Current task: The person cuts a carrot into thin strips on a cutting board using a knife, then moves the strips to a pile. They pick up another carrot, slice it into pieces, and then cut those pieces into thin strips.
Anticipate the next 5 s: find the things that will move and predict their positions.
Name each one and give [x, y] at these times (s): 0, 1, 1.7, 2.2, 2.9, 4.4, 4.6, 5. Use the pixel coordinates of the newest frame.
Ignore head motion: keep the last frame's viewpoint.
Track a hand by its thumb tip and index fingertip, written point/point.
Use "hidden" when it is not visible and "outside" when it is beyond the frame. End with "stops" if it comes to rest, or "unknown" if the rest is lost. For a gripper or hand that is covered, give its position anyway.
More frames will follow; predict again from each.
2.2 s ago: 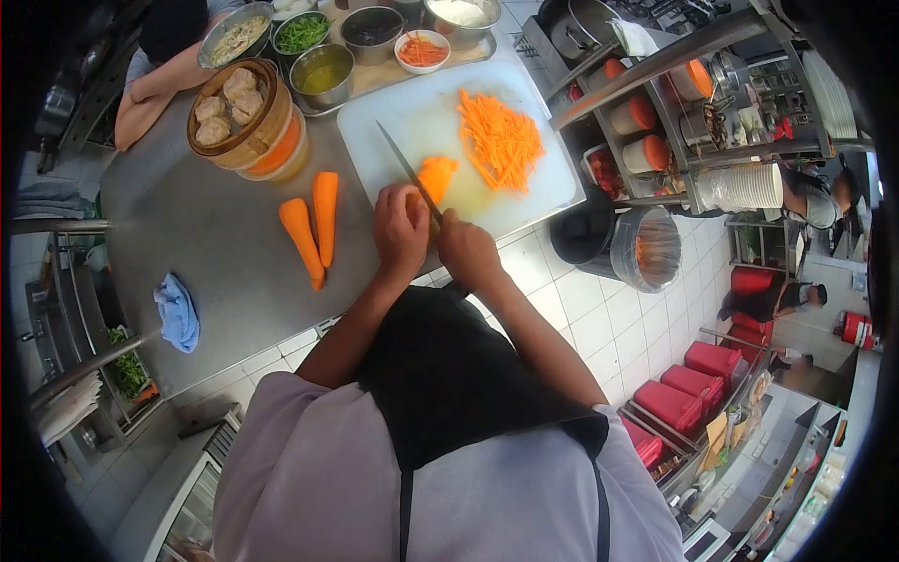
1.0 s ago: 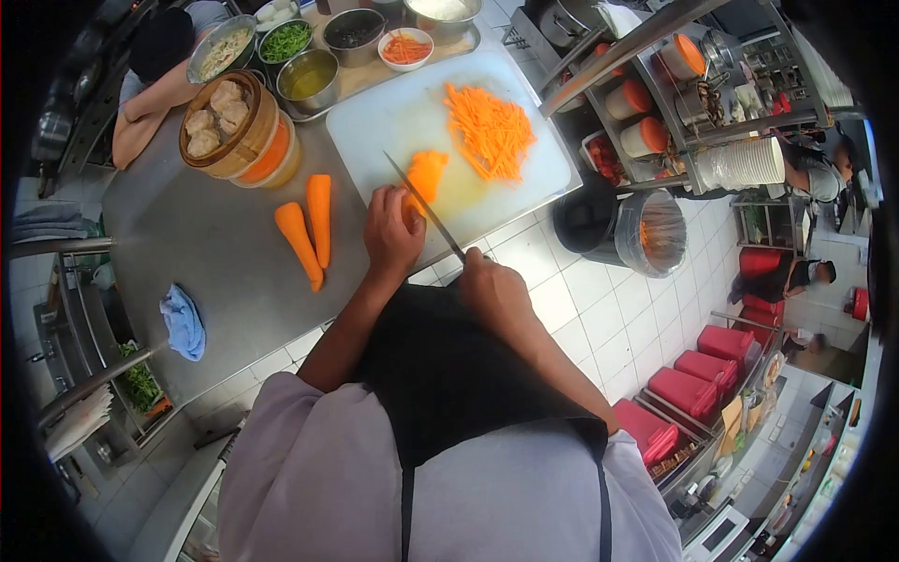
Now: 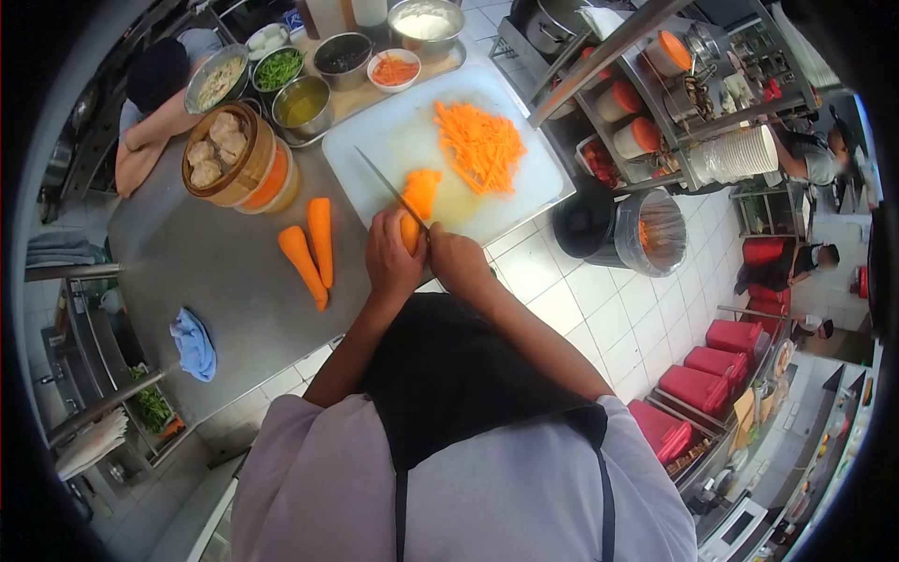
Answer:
kitchen knife: [400, 198] [473, 202] [467, 231] [477, 235] [476, 236] [482, 238] [478, 228] [474, 223]
stack of carrot slices: [421, 191] [424, 194] [434, 194] [430, 183] [423, 199] [433, 193] [443, 192] [438, 187]
left hand: [418, 234]/[404, 212] [429, 224]/[416, 190] [439, 207]/[436, 170] [441, 203]/[436, 181] [422, 229]/[417, 180] [422, 203]/[447, 163] [449, 216]/[451, 171] [446, 203]/[438, 170]
right hand: [434, 245]/[440, 242] [488, 256]/[498, 257] [491, 282]/[495, 280] [495, 287]/[503, 288] [491, 286]/[501, 289] [494, 291]/[504, 293] [488, 280]/[499, 283] [483, 276]/[494, 279]

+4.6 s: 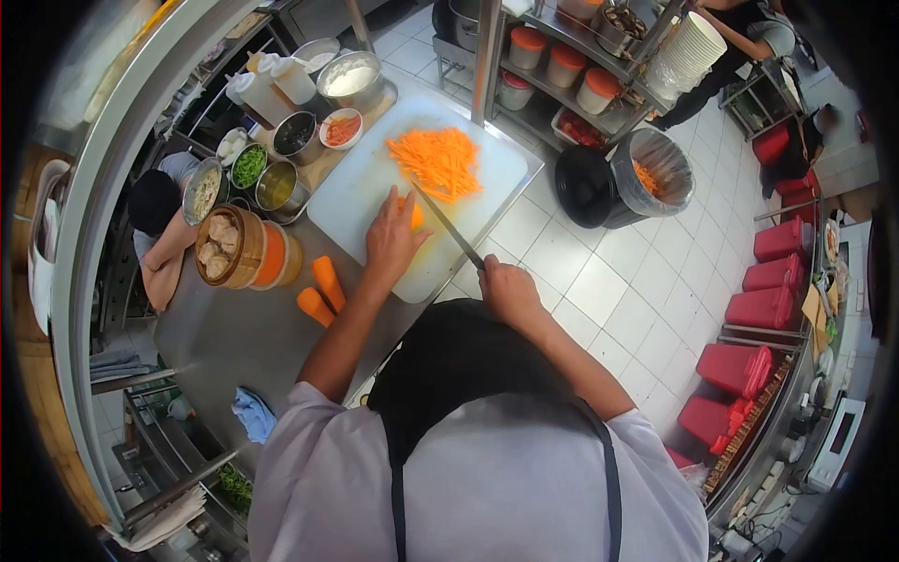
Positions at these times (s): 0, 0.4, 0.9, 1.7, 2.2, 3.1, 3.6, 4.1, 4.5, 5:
kitchen knife: [454, 232] [449, 230] [442, 225] [403, 191] [407, 193] [405, 191] [402, 196] [395, 193] stops
stack of carrot slices: [412, 214] [409, 211] [405, 220] [402, 227] [401, 226] [405, 219] [399, 226] stops
left hand: [426, 232]/[411, 193] [422, 222]/[404, 197] [396, 227]/[404, 209] [398, 217]/[405, 215] [397, 215]/[404, 211] [395, 222]/[405, 210] [394, 217]/[405, 208] [393, 217]/[402, 212] stops
right hand: [481, 275]/[493, 274] [475, 273]/[487, 272] [471, 264]/[480, 262] [434, 227]/[437, 220] [437, 237]/[439, 230] [430, 236]/[433, 231] [430, 232]/[433, 226] [425, 231]/[430, 225] stops

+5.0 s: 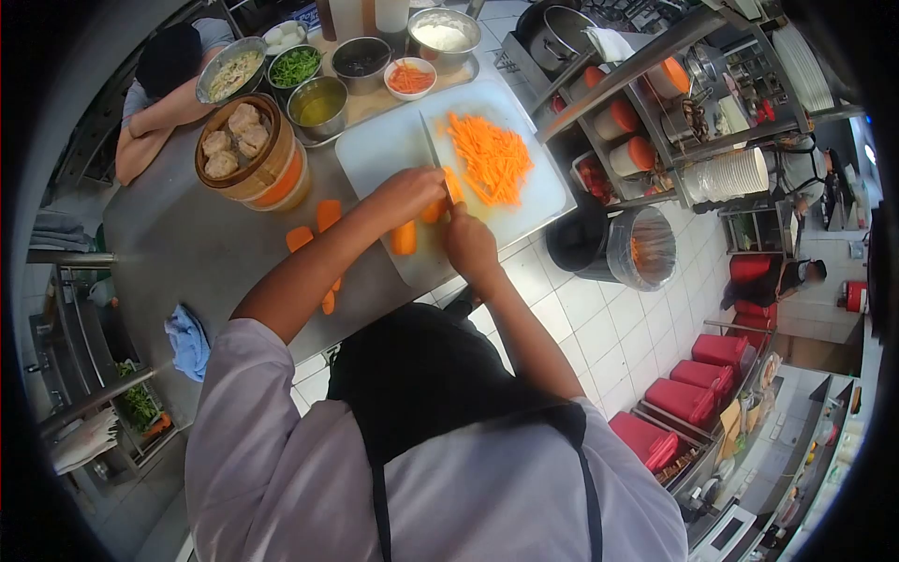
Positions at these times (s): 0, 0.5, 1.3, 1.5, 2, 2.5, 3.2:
kitchen knife: [440, 167] [442, 181] [438, 176] [433, 168] [440, 188] [434, 176] [436, 184]

